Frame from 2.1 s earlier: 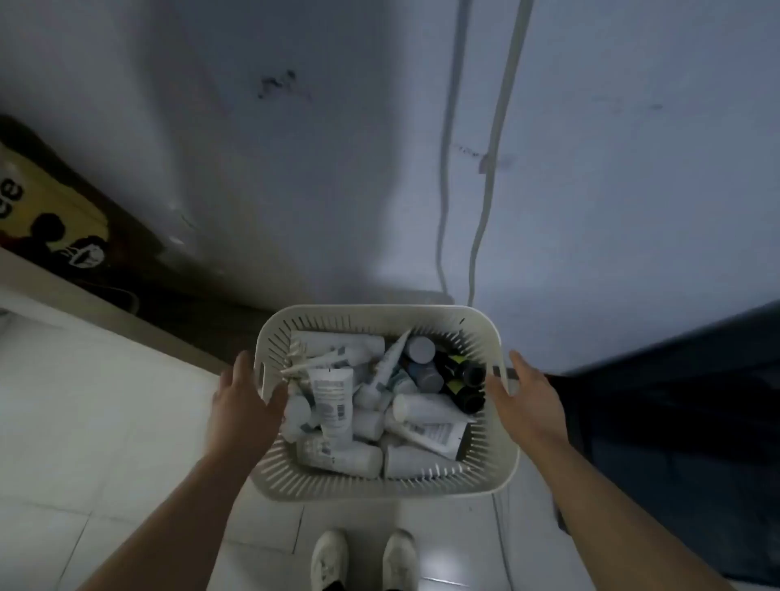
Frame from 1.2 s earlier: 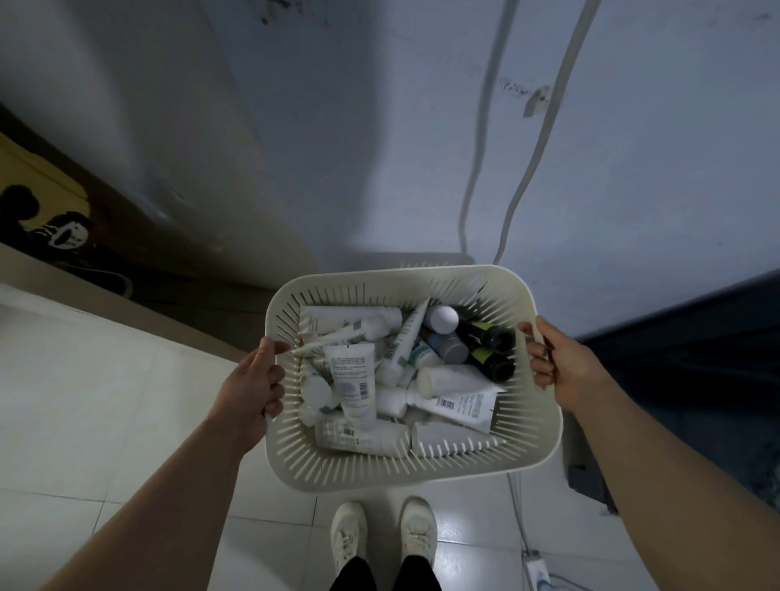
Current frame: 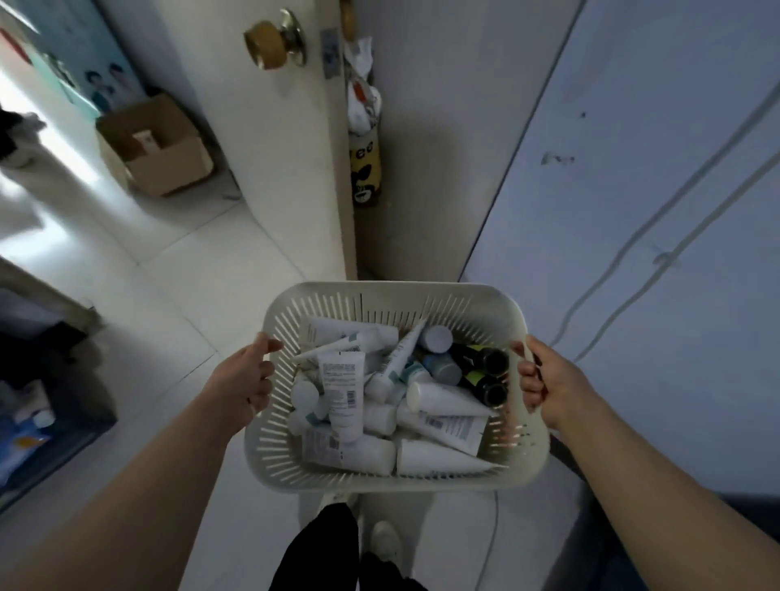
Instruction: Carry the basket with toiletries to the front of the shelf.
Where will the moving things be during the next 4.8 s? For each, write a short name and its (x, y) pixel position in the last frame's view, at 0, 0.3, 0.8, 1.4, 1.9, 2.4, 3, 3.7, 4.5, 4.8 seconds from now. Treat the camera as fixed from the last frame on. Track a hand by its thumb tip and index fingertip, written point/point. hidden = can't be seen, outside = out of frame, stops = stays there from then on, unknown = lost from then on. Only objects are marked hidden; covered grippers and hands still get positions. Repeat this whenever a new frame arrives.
cream slotted plastic basket: (397, 386) (307, 418) outside outside hidden hidden hidden hidden hidden outside
left hand: (267, 331)/(285, 347) (130, 418)/(159, 427) outside unknown
right hand: (525, 336)/(512, 347) (421, 313)/(413, 329) (120, 373)/(108, 395) outside outside unknown

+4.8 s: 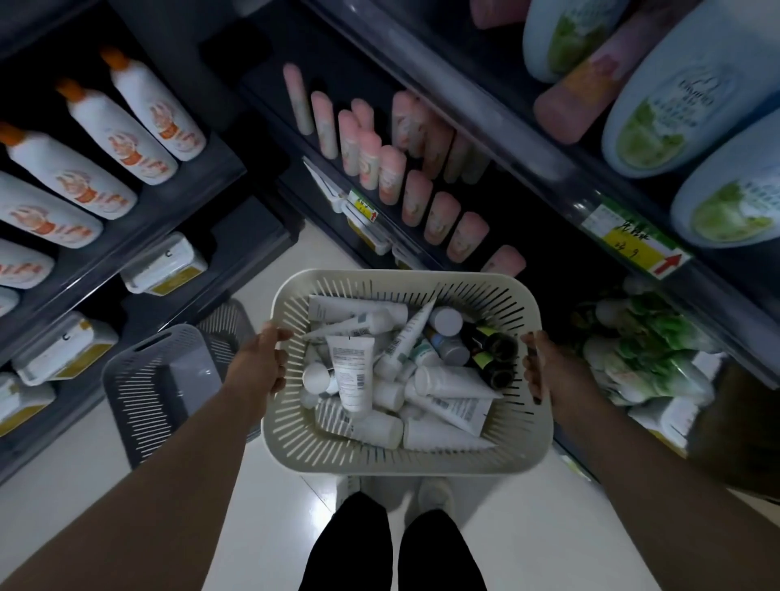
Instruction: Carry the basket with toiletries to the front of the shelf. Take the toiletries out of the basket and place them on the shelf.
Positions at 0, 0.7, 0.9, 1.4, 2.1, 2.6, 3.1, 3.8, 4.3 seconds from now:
white tube with green leaf print: (407, 338) (407, 338) (407, 338) (407, 338) (421, 319) (322, 313) (271, 323) (316, 318) hidden
white tube with green leaf print: (350, 325) (350, 325) (350, 325) (350, 325) (350, 325) (350, 325) (366, 331) (434, 310) (555, 268)
left hand: (274, 324)/(295, 338) (335, 368)/(319, 328) (347, 378)/(328, 334) (396, 326)/(385, 298) (413, 329)/(413, 325) (323, 307)/(315, 296) (271, 317)/(260, 306) (329, 308)/(306, 303) unknown
right hand: (535, 334)/(516, 347) (497, 376)/(508, 336) (475, 380)/(482, 339) (467, 347)/(474, 319) (482, 340)/(486, 314) (437, 349)/(437, 333) (379, 330)/(369, 309) (456, 328)/(462, 320) outside

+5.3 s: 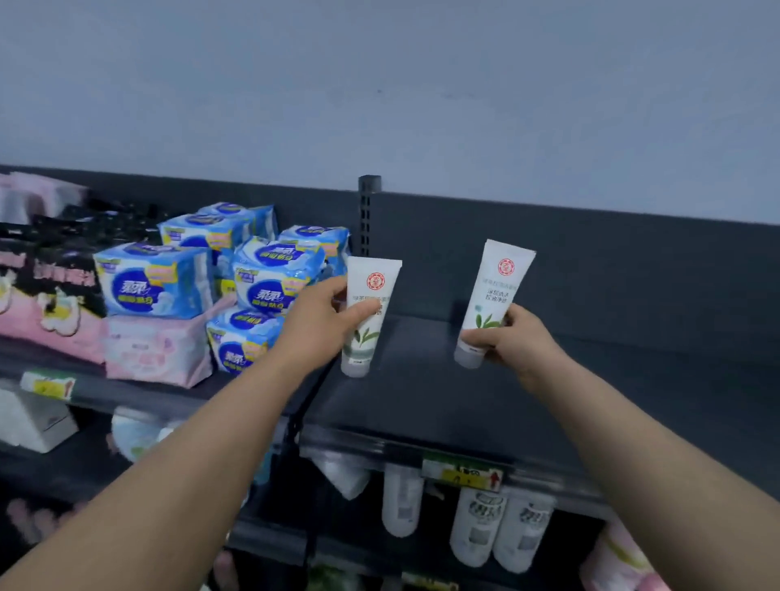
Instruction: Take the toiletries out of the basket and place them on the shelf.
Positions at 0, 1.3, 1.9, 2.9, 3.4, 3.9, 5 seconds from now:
white tube with green leaf print: (366, 314) (411, 276) stops
white tube with green leaf print: (492, 302) (425, 296) (421, 305) (429, 290) stops
left hand: (375, 304)/(372, 293) (389, 280)/(384, 264) (384, 303)/(376, 277) (94, 559)/(75, 498) outside outside outside
right hand: (463, 338)/(474, 315) (412, 324)/(423, 308) (406, 330)/(434, 316) (213, 528)/(232, 448) outside outside outside

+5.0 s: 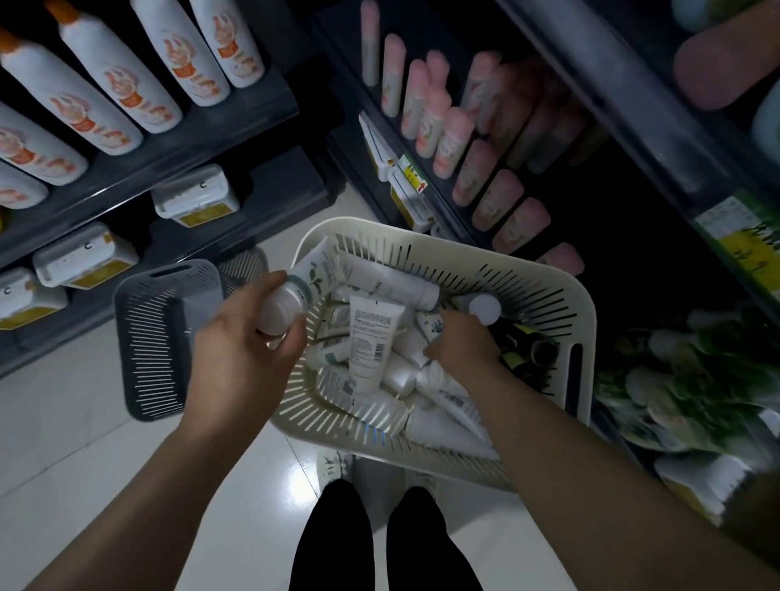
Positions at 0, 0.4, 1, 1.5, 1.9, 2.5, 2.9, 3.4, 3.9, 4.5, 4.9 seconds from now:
white tube with green leaf print: (302, 286) (311, 277) (473, 165) hidden hidden hidden hidden hidden hidden hidden hidden
white tube with teal aloe print: (431, 328) (433, 322) (745, 267) hidden hidden hidden hidden hidden hidden hidden hidden
left hand: (304, 320)/(287, 270) (308, 310)/(299, 274) (412, 203)/(343, 189) unknown
right hand: (424, 349)/(439, 327) (432, 335)/(444, 341) outside/(777, 271) unknown

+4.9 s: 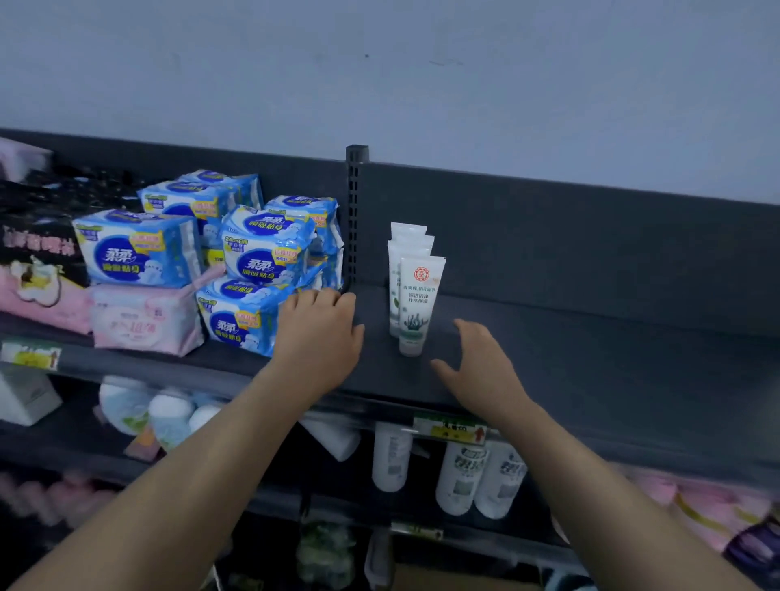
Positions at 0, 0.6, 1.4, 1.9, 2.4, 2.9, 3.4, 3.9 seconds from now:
left hand: (358, 327)/(343, 309) outside outside outside outside outside outside outside
right hand: (433, 359)/(456, 318) (260, 570)/(271, 486) outside outside outside outside outside outside

